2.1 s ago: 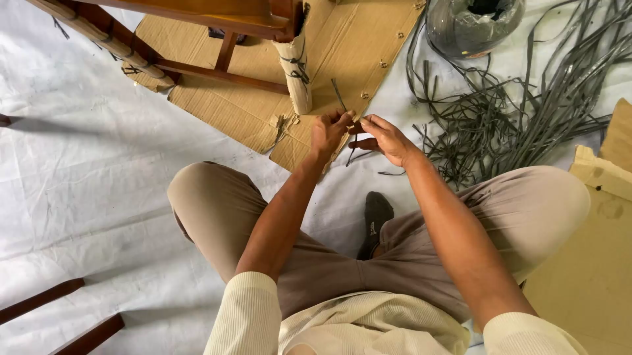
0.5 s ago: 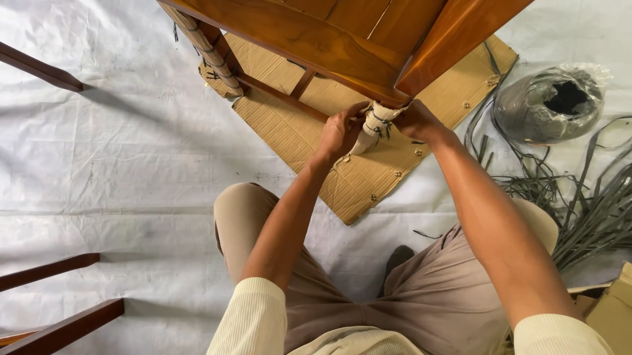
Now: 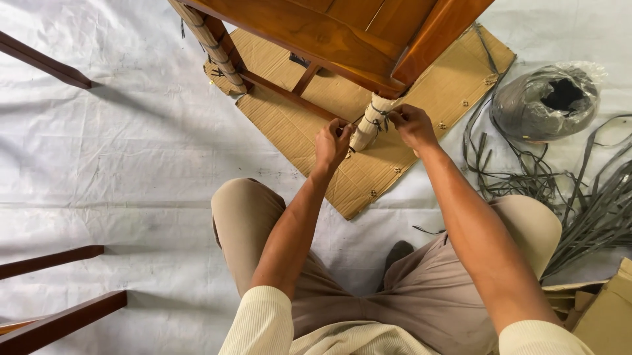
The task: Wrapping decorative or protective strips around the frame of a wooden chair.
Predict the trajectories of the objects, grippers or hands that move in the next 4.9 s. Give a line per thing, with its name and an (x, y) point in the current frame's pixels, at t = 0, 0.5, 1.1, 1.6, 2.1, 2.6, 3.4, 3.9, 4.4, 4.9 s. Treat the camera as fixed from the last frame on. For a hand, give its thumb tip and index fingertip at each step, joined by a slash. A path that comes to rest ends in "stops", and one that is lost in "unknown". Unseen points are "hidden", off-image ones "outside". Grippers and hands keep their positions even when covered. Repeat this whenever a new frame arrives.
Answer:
black plastic tying strip: (385, 114) (379, 119) (370, 141) (368, 146) (363, 157) (366, 156) (365, 146) (362, 144) (363, 138) (361, 135)
left hand: (351, 124)/(350, 127) (350, 132)/(348, 132) (361, 142)/(361, 143) (363, 141)/(362, 144) (365, 144)/(365, 145) (370, 150)/(372, 152) (365, 150)/(364, 153) (351, 134)/(359, 141) (357, 141)/(358, 145) (356, 145)/(359, 141)
right hand: (389, 112)/(388, 118) (385, 134)/(383, 140) (369, 149)/(370, 156) (368, 153)/(369, 162) (362, 162)/(361, 166) (365, 140)/(370, 141) (373, 148)/(366, 142) (367, 147)/(367, 145) stops

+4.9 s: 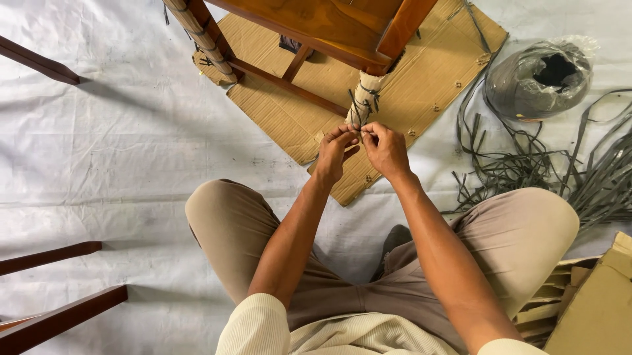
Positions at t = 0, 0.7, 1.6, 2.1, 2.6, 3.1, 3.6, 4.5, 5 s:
left hand: (353, 132)/(355, 128) (356, 130)/(357, 126) (359, 131)/(350, 135) (346, 129)/(340, 136) (343, 130)/(336, 138) (351, 135)/(344, 139) (354, 127)/(351, 126) (352, 126)/(350, 124) (355, 130)/(355, 128)
right hand: (363, 132)/(365, 130) (365, 130)/(365, 125) (377, 126)/(380, 125) (384, 116)/(389, 119) (392, 116)/(395, 116) (373, 118)/(380, 116) (372, 120)/(378, 124) (382, 120)/(384, 122) (372, 123)/(370, 127)

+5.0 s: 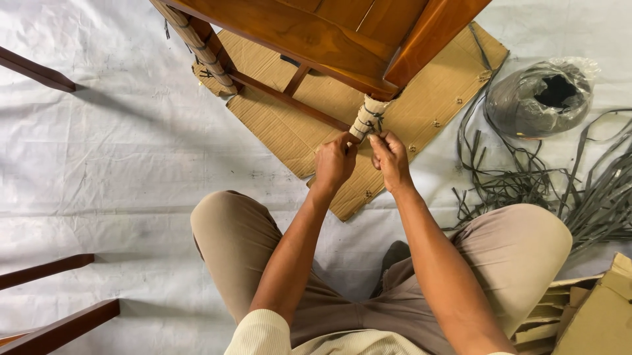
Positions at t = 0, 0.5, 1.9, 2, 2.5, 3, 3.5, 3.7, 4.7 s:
left hand: (356, 144)/(356, 141) (361, 148)/(358, 147) (358, 136)/(356, 142) (359, 136)/(359, 143) (359, 139)/(358, 139) (353, 135)/(353, 135) (352, 135)/(353, 137) (355, 136)/(355, 138) (358, 130)/(358, 131)
right hand: (373, 136)/(371, 140) (366, 145)/(362, 138) (369, 144)/(362, 146) (369, 144)/(364, 145) (364, 146)/(360, 143) (364, 145)/(359, 141) (362, 146)/(359, 143) (362, 146)/(358, 145) (362, 147)/(363, 152)

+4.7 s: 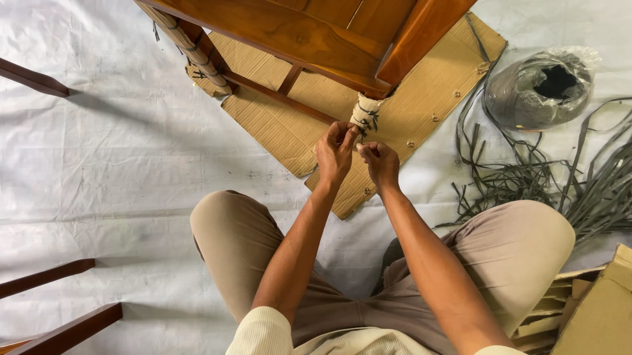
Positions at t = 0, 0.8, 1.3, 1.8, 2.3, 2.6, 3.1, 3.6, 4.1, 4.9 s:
black plastic tying strip: (359, 133) (359, 131) (354, 114) stops
black plastic tying strip: hidden hidden hidden hidden hidden hidden hidden hidden (469, 166) (360, 157)
left hand: (353, 127)/(353, 127) (353, 124)/(354, 124) (364, 149)/(363, 138) (363, 154)/(360, 148) (387, 174)/(386, 169) (390, 181)/(389, 175) (392, 183)/(390, 177) (389, 182)/(387, 177) (384, 182)/(381, 177) (359, 151)/(361, 163)
right hand: (358, 144)/(360, 149) (355, 148)/(356, 153) (359, 155)/(360, 153) (371, 169)/(372, 165) (411, 184)/(416, 181) (431, 195)/(448, 193) (423, 197)/(433, 195) (464, 173)/(476, 170) (466, 171)/(475, 167) (351, 192)/(358, 197)

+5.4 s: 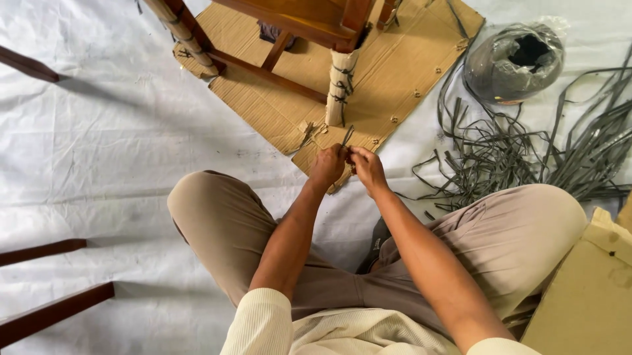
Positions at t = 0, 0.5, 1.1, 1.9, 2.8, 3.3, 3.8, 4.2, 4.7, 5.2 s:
black plastic tying strip: (347, 141) (353, 152) (371, 122) (335, 94) (358, 122) (347, 143) (343, 139) stops
left hand: (345, 148)/(341, 154) (349, 155)/(342, 156) (314, 87)/(309, 80) (315, 103)/(313, 107) (337, 134)/(336, 139) (346, 139)/(346, 143) (348, 142)/(350, 145) (351, 151)/(351, 147) (346, 138)/(343, 142) (342, 132)/(345, 131)
right hand: (354, 154)/(346, 148) (363, 137)/(362, 138) (366, 81)/(365, 83) (364, 93)/(364, 94) (363, 138)/(362, 146) (347, 149)/(344, 154) (350, 136)/(353, 135) (348, 134)/(353, 135) (349, 137)/(345, 131) (348, 135)/(351, 135)

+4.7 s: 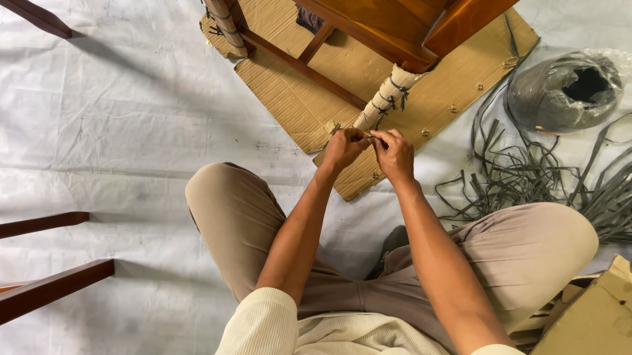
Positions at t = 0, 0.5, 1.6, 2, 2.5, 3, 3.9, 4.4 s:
left hand: (370, 139)/(365, 142) (365, 131)/(368, 130) (368, 136)/(364, 133) (362, 133)/(355, 136) (354, 130)/(348, 133) (350, 129)/(346, 131) (376, 141)/(370, 141) (367, 126)/(364, 128)
right hand: (375, 139)/(372, 131) (373, 137)/(376, 136) (375, 139)/(377, 135) (385, 131)/(390, 132) (390, 125)/(395, 126) (387, 131)/(392, 129) (374, 136)/(373, 128) (374, 134)/(374, 131)

